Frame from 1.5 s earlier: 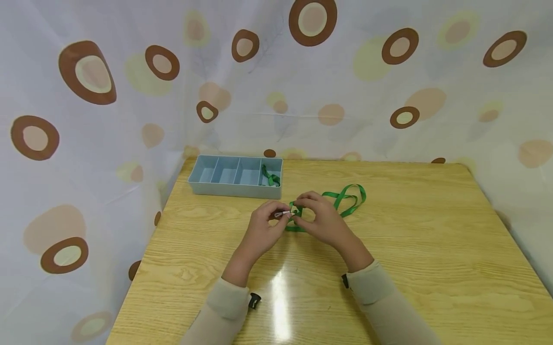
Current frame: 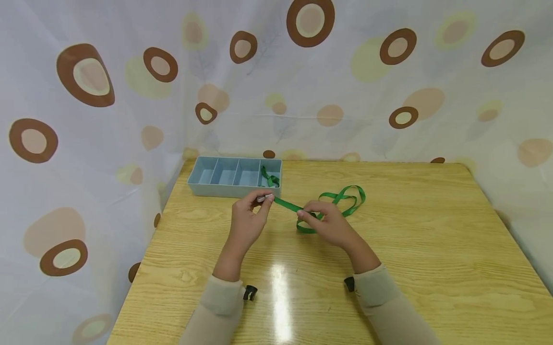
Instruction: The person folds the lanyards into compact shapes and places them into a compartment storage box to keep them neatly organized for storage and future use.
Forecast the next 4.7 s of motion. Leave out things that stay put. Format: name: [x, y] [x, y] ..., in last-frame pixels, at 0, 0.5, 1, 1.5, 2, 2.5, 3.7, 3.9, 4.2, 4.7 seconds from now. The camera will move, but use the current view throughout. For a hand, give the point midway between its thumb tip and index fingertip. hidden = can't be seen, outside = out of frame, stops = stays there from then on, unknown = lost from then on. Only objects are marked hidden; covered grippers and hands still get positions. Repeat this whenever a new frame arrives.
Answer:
green lanyard with white clip: [301, 213] [313, 203] [317, 197] [315, 197] [310, 195] [311, 197] [295, 220] [282, 225] [279, 227] [275, 219]
green lanyard with white clip: [344, 201] [344, 201] [340, 204] [345, 204] [350, 207] [364, 212] [341, 221] [336, 221] [333, 216] [332, 212]
left hand: [281, 195] [266, 192] [256, 191] [245, 190] [238, 190] [233, 190] [239, 191] [243, 192] [246, 192] [230, 188]
right hand: [304, 216] [327, 207] [345, 202] [358, 200] [375, 200] [385, 203] [377, 202] [362, 204] [335, 236] [344, 215]

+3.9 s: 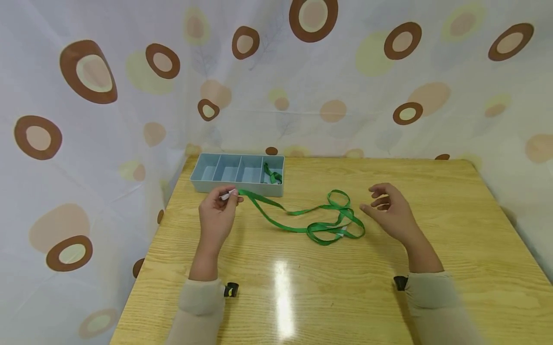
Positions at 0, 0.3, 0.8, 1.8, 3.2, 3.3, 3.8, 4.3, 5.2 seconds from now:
green lanyard with white clip: [285, 222] [281, 224] [277, 216] [223, 223] [287, 219] [288, 221] [291, 221] stops
green lanyard with white clip: [339, 218] [336, 213] [335, 210] [379, 217] [366, 207] stops
left hand: [246, 189] [249, 189] [233, 185] [188, 184] [298, 202] [298, 202] [299, 205] [298, 205] [289, 197]
right hand: [365, 201] [338, 233] [347, 212] [412, 188] [301, 216] [302, 217] [303, 212] [297, 213] [307, 212]

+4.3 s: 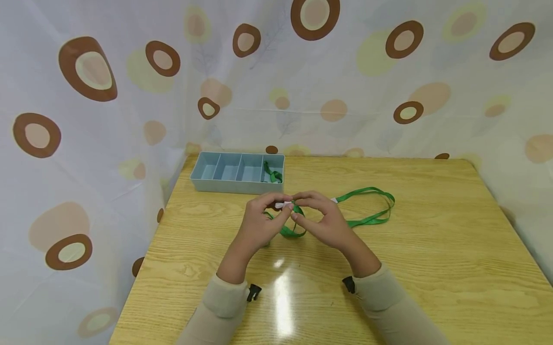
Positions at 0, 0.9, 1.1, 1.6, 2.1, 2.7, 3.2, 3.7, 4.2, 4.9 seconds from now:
green lanyard with white clip: [292, 226] [293, 222] [302, 224] [322, 203] [324, 197] [314, 194] [315, 194] [314, 195] [319, 197] [320, 197]
left hand: [299, 204] [290, 196] [285, 192] [277, 188] [258, 182] [246, 180] [238, 182] stops
right hand: [298, 212] [308, 211] [317, 208] [336, 207] [356, 206] [382, 206] [405, 205] [410, 207] [416, 208] [413, 198]

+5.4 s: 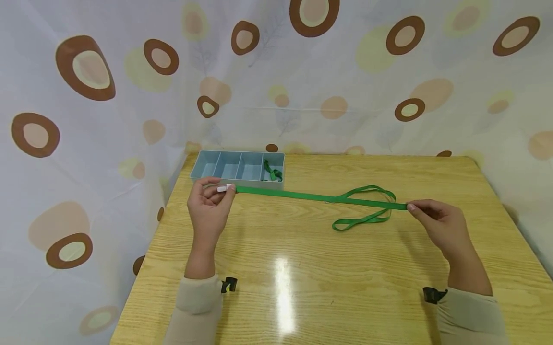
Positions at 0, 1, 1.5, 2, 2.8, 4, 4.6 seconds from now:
green lanyard with white clip: [318, 197] [317, 200] [315, 211] [312, 219] [302, 228] [300, 220] [298, 219]
left hand: [236, 184] [233, 181] [243, 182] [262, 183] [291, 190] [297, 195] [298, 195]
right hand: [410, 205] [415, 201] [399, 199] [374, 193] [326, 199] [308, 200] [309, 201]

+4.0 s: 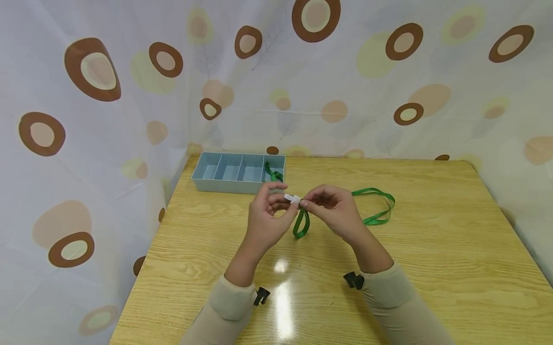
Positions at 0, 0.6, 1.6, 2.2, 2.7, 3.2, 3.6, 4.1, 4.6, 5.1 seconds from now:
green lanyard with white clip: [301, 220] [299, 219] [299, 219] [296, 210] [297, 207] [296, 203] [297, 200] [299, 198] [301, 200] [303, 206]
left hand: [299, 196] [300, 196] [294, 193] [276, 187] [267, 185] [261, 185] [259, 185] [260, 185] [264, 187] [274, 189]
right hand: [309, 201] [310, 202] [301, 217] [314, 223] [325, 222] [334, 221] [341, 212] [345, 208] [346, 203] [343, 198]

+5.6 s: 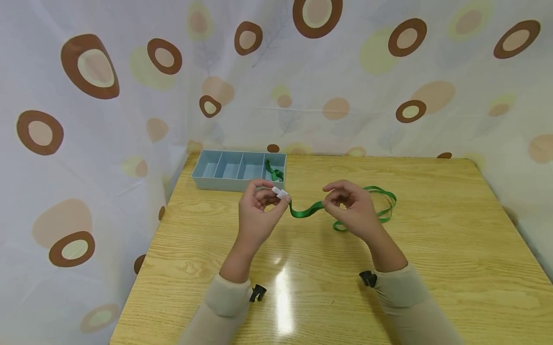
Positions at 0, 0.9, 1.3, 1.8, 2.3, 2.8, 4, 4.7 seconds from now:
left hand: [288, 192] [299, 197] [301, 196] [301, 198] [299, 198] [299, 199] [302, 203] [304, 201]
right hand: [329, 197] [315, 201] [313, 202] [313, 205] [311, 209] [308, 207] [306, 205] [303, 208]

